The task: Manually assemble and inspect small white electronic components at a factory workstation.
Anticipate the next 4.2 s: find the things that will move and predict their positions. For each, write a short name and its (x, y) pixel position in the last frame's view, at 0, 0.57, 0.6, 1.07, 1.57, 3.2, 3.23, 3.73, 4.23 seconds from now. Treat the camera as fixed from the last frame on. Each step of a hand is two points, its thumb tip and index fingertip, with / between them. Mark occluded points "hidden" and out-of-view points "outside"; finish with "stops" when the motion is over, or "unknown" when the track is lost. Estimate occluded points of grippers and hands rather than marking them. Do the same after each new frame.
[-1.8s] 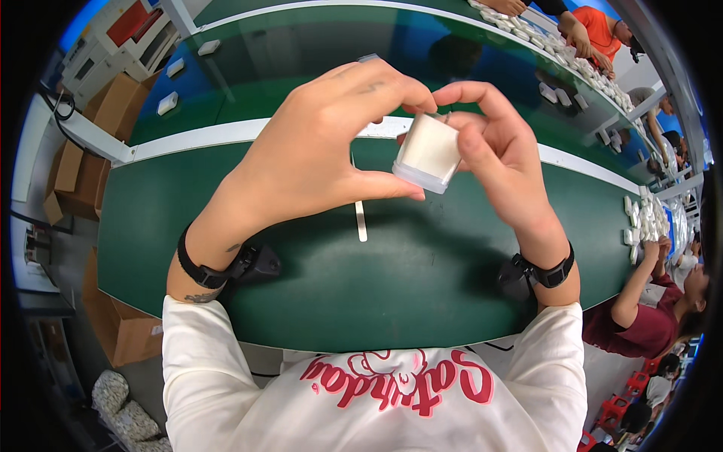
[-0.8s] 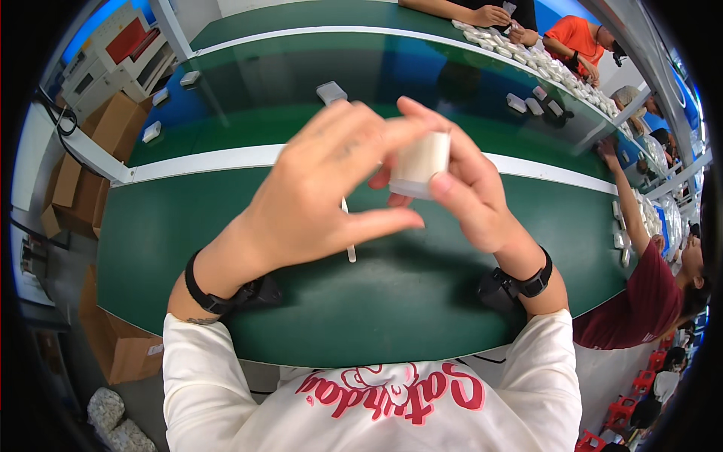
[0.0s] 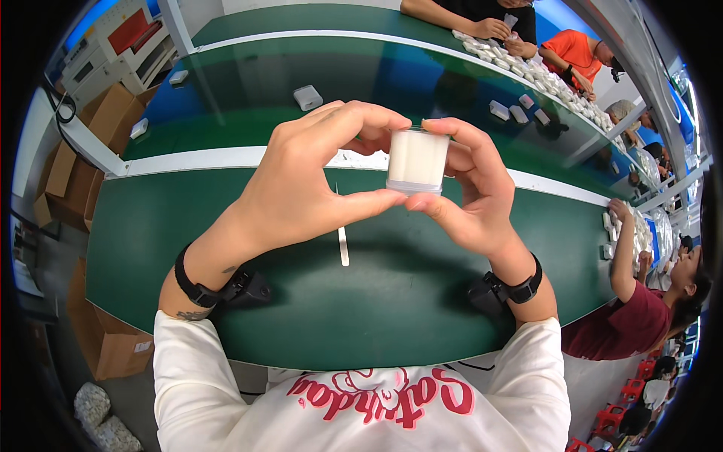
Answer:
white component in clear case: (417, 160) (357, 82) (362, 79) (364, 73) stops
white component in clear case: (499, 111) (499, 111) (499, 111) (499, 111) (499, 111) (499, 111) (499, 111) (412, 95) (416, 140)
left hand: (390, 195)/(401, 127) (337, 106)/(342, 84) (336, 104)/(342, 88) (378, 150)/(362, 166) (361, 135)/(353, 154) (372, 143)/(356, 165) (374, 143)/(356, 165) (383, 145)/(367, 152) (392, 180)/(392, 131)
right hand: (399, 209)/(429, 118) (373, 195)/(378, 186) (371, 197)/(376, 196) (373, 175)/(374, 189) (374, 176)/(376, 190) (389, 127)/(390, 118) (398, 115)/(400, 102) (424, 92)/(411, 92) (416, 163)/(412, 122)

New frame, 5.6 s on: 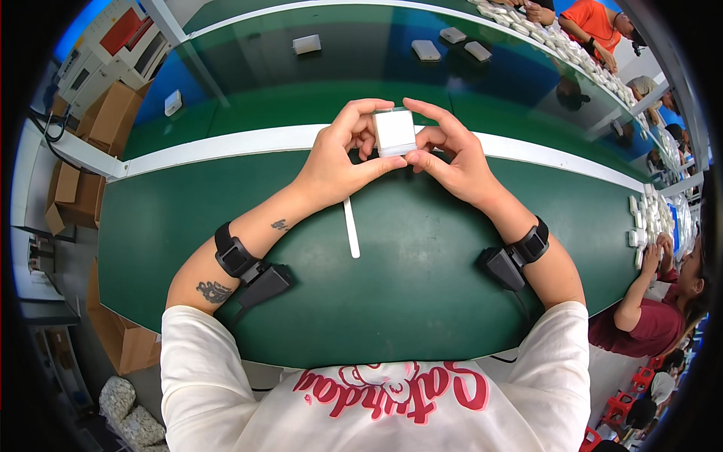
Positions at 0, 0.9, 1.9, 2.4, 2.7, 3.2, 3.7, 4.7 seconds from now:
white component in clear case: (394, 132) (265, 78) stops
white component in clear case: (426, 50) (426, 50) (412, 136) (414, 146) (408, 137) (430, 82) (402, 76) (318, 66)
white component in clear case: (452, 35) (452, 35) (452, 35) (452, 35) (452, 35) (452, 35) (365, 18) (418, 152)
white component in clear case: (478, 51) (478, 51) (478, 51) (478, 51) (478, 51) (478, 51) (469, 94) (445, 184)
left hand: (397, 163)/(389, 109) (369, 116)/(339, 77) (404, 162)/(405, 103) (406, 177)/(405, 114) (400, 166)/(396, 111) (395, 135)/(376, 88) (382, 109)/(383, 91) (405, 179)/(409, 123)
right hand: (409, 157)/(405, 105) (403, 83)/(404, 56) (413, 172)/(424, 112) (421, 138)/(410, 117) (408, 169)/(413, 108) (430, 111)/(440, 65) (371, 34)/(372, 16) (437, 119)/(392, 147)

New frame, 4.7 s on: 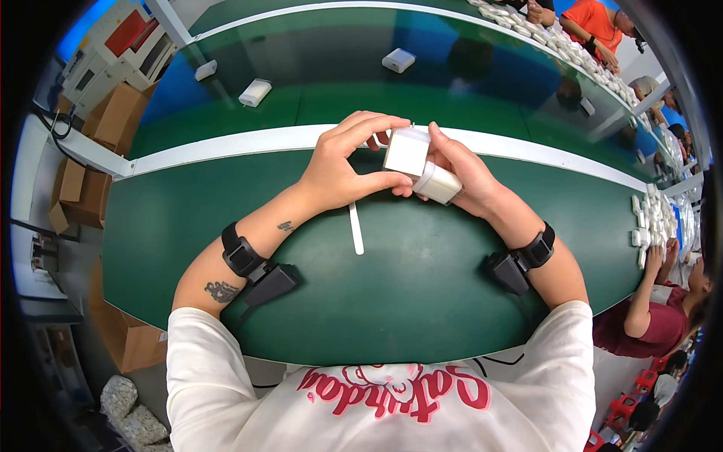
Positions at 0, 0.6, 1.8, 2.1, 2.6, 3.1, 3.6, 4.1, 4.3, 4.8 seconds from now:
white component in clear case: (407, 151) (412, 136) hidden hidden (284, 90) stops
white component in clear case: (438, 183) (444, 154) (436, 159) (431, 160) (428, 141) (409, 142) (409, 141) (417, 139) (403, 124) (401, 25)
left hand: (403, 179)/(406, 125) (407, 174)/(406, 106) (389, 135)/(353, 70) (411, 187)/(419, 133) (411, 170)/(409, 121) (389, 112)/(403, 125) (394, 129)/(404, 112) (407, 165)/(405, 112) (400, 146)/(385, 99) (399, 152)/(402, 147)
right hand: (433, 120)/(390, 148) (415, 165)/(413, 113) (442, 109)/(418, 106) (441, 117)/(415, 106) (455, 134)/(429, 103) (425, 163)/(419, 111) (417, 170)/(418, 111) (418, 164)/(425, 112) (419, 153)/(424, 105) (407, 166)/(403, 163)

